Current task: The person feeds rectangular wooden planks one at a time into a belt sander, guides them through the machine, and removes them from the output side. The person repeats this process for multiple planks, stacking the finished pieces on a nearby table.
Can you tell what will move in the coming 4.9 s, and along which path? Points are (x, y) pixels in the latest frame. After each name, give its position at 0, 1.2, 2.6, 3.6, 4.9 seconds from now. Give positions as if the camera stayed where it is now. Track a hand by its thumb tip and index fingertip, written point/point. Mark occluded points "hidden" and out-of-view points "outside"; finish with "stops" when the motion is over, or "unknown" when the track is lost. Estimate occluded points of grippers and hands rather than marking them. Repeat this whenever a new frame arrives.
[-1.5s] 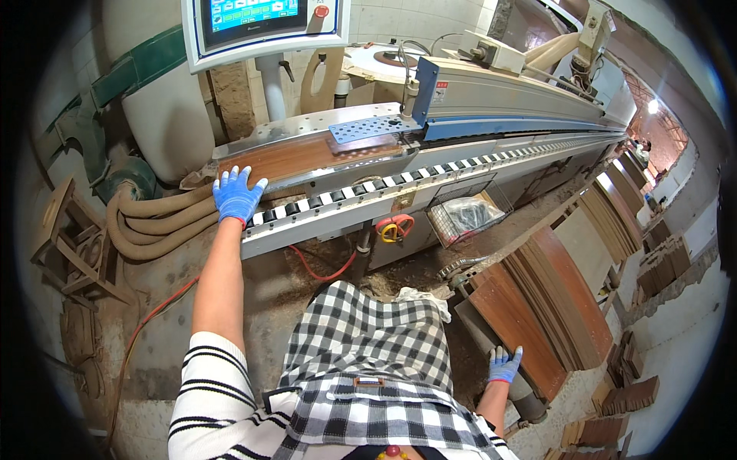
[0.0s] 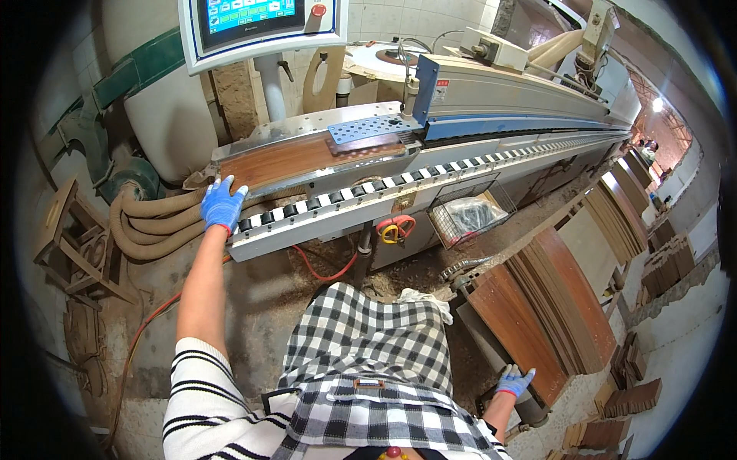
brown wooden plank: (309, 156) (382, 150) hidden hidden hidden
brown wooden plank: (518, 329) (447, 251) (306, 158) stops
brown wooden plank: hidden (516, 352) (516, 352) (512, 335) (515, 331)
left hand: (245, 189)/(229, 176) (300, 212)/(289, 179) (263, 184)/(243, 169) (260, 185)/(241, 171) (247, 188)/(231, 174)
right hand: (537, 371)/(519, 364) (491, 298)/(485, 290) (478, 292)/(474, 279) (523, 354)/(511, 351) (535, 374)/(517, 368)

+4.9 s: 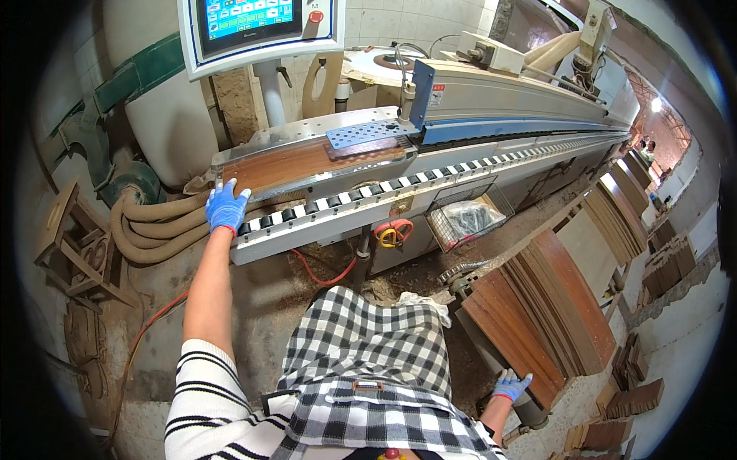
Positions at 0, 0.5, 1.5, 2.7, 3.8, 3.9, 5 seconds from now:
brown wooden plank: (309, 161) (343, 154) (396, 149) hidden hidden hidden hidden
brown wooden plank: (512, 333) (513, 335) (368, 237) (303, 162) (304, 163) (305, 163) (322, 158)
left hand: (247, 192)/(231, 179) (298, 177)/(279, 161) (300, 246)/(296, 206) (267, 188)/(250, 173) (253, 192)/(237, 178) (251, 192)/(235, 178) (268, 187)/(246, 172)
right hand: (535, 376)/(517, 370) (536, 378)/(521, 371) (437, 262)/(430, 256) (475, 297)/(472, 285) (526, 367)/(511, 362) (527, 367)/(511, 362) (532, 379)/(519, 370)

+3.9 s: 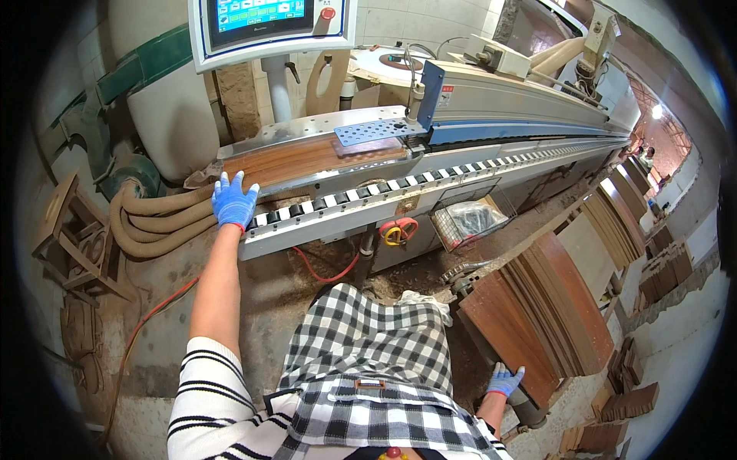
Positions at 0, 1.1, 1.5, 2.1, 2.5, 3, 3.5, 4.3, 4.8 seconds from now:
brown wooden plank: (313, 159) (329, 155) (352, 150) (385, 154) (385, 154) hidden hidden hidden hidden
brown wooden plank: (509, 333) (507, 334) (507, 335) (453, 268) (355, 215) (321, 172) (317, 157) stops
left hand: (256, 187)/(240, 172) (274, 182)/(252, 167) (305, 173)/(283, 153) (305, 214)/(291, 181) (285, 237)/(279, 204) (270, 195)/(255, 175) (273, 183)/(253, 168) unknown
right hand: (526, 368)/(510, 362) (530, 379)/(518, 370) (530, 377)/(515, 371) (507, 312)/(500, 305) (403, 228)/(397, 227) (445, 269)/(442, 262) (476, 299)/(475, 282) (476, 338)/(474, 334) (524, 350)/(511, 348)

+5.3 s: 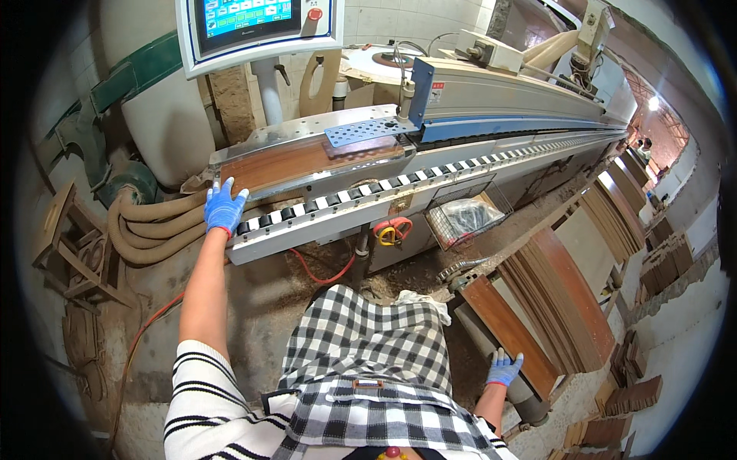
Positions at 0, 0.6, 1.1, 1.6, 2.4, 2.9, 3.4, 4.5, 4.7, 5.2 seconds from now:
brown wooden plank: (306, 161) (311, 160) (343, 151) (372, 149) hidden hidden hidden hidden hidden hidden
brown wooden plank: (509, 333) (509, 331) (510, 330) (492, 305) (315, 194) (306, 161) (313, 158) (306, 161) stops
left hand: (245, 192)/(229, 178) (246, 191)/(232, 178) (300, 175)/(280, 157) (291, 200)/(276, 176) (257, 225)/(248, 199) (256, 188)/(244, 169) (249, 188)/(233, 172) (248, 188)/(234, 174) (243, 191)/(233, 177) (235, 194)/(224, 181)
right hand: (524, 355)/(512, 351) (525, 354)/(512, 350) (524, 354)/(512, 350) (513, 343)/(504, 337) (363, 230)/(350, 223) (535, 317)/(535, 310) (612, 339)/(616, 348) (593, 353)/(587, 348) (585, 371)/(584, 364) (588, 373)/(580, 366)

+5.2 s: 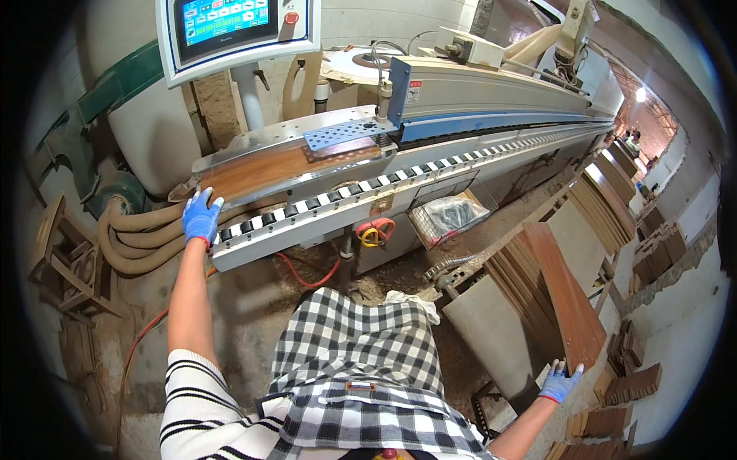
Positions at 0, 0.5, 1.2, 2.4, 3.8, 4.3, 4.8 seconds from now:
brown wooden plank: (282, 164) (308, 159) (349, 151) hidden hidden hidden hidden
brown wooden plank: (568, 293) (568, 293) (493, 250) hidden (285, 167) stops
brown wooden plank: hidden hidden (566, 289) (566, 289) (542, 299) (524, 309) (492, 301)
left hand: (219, 200)/(209, 188) (252, 189)/(240, 178) (274, 208)/(260, 179) unknown
right hand: (583, 366)/(574, 360) (582, 368)/(577, 362) (549, 330)/(543, 320) (507, 252)/(510, 232) (563, 322)/(549, 324) (547, 339)/(541, 337) (519, 333)/(513, 329)

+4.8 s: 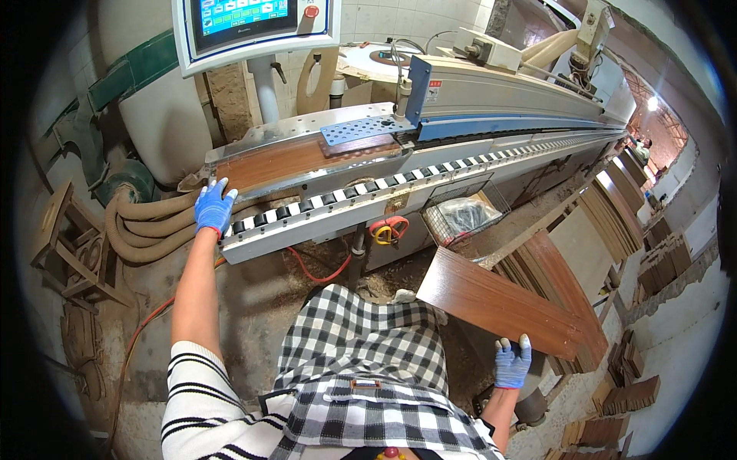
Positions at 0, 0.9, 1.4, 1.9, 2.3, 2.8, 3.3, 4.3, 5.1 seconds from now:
brown wooden plank: (303, 159) (347, 152) (385, 149) hidden hidden hidden hidden hidden hidden
brown wooden plank: (502, 304) (432, 258) (327, 213) (305, 185) (303, 163) (307, 157) (300, 158) stops
brown wooden plank: (570, 287) (570, 287) (570, 287) (570, 287) (570, 287) (586, 286) (574, 291) (552, 300) (553, 299)
left hand: (234, 192)/(224, 179) (291, 184)/(279, 163) (264, 243)/(254, 208) (240, 219)/(227, 192) (249, 188)/(233, 169) (244, 187)/(230, 169) (247, 187)/(230, 172) (238, 191)/(225, 177) (226, 194)/(217, 182)
right hand: (526, 337)/(520, 333) (463, 289)/(457, 282) (348, 227)/(342, 227) (385, 246)/(372, 234) (505, 262)/(512, 247) (518, 264)/(518, 248) (567, 311)/(550, 310) (572, 330)/(559, 326) (578, 340)/(566, 333)

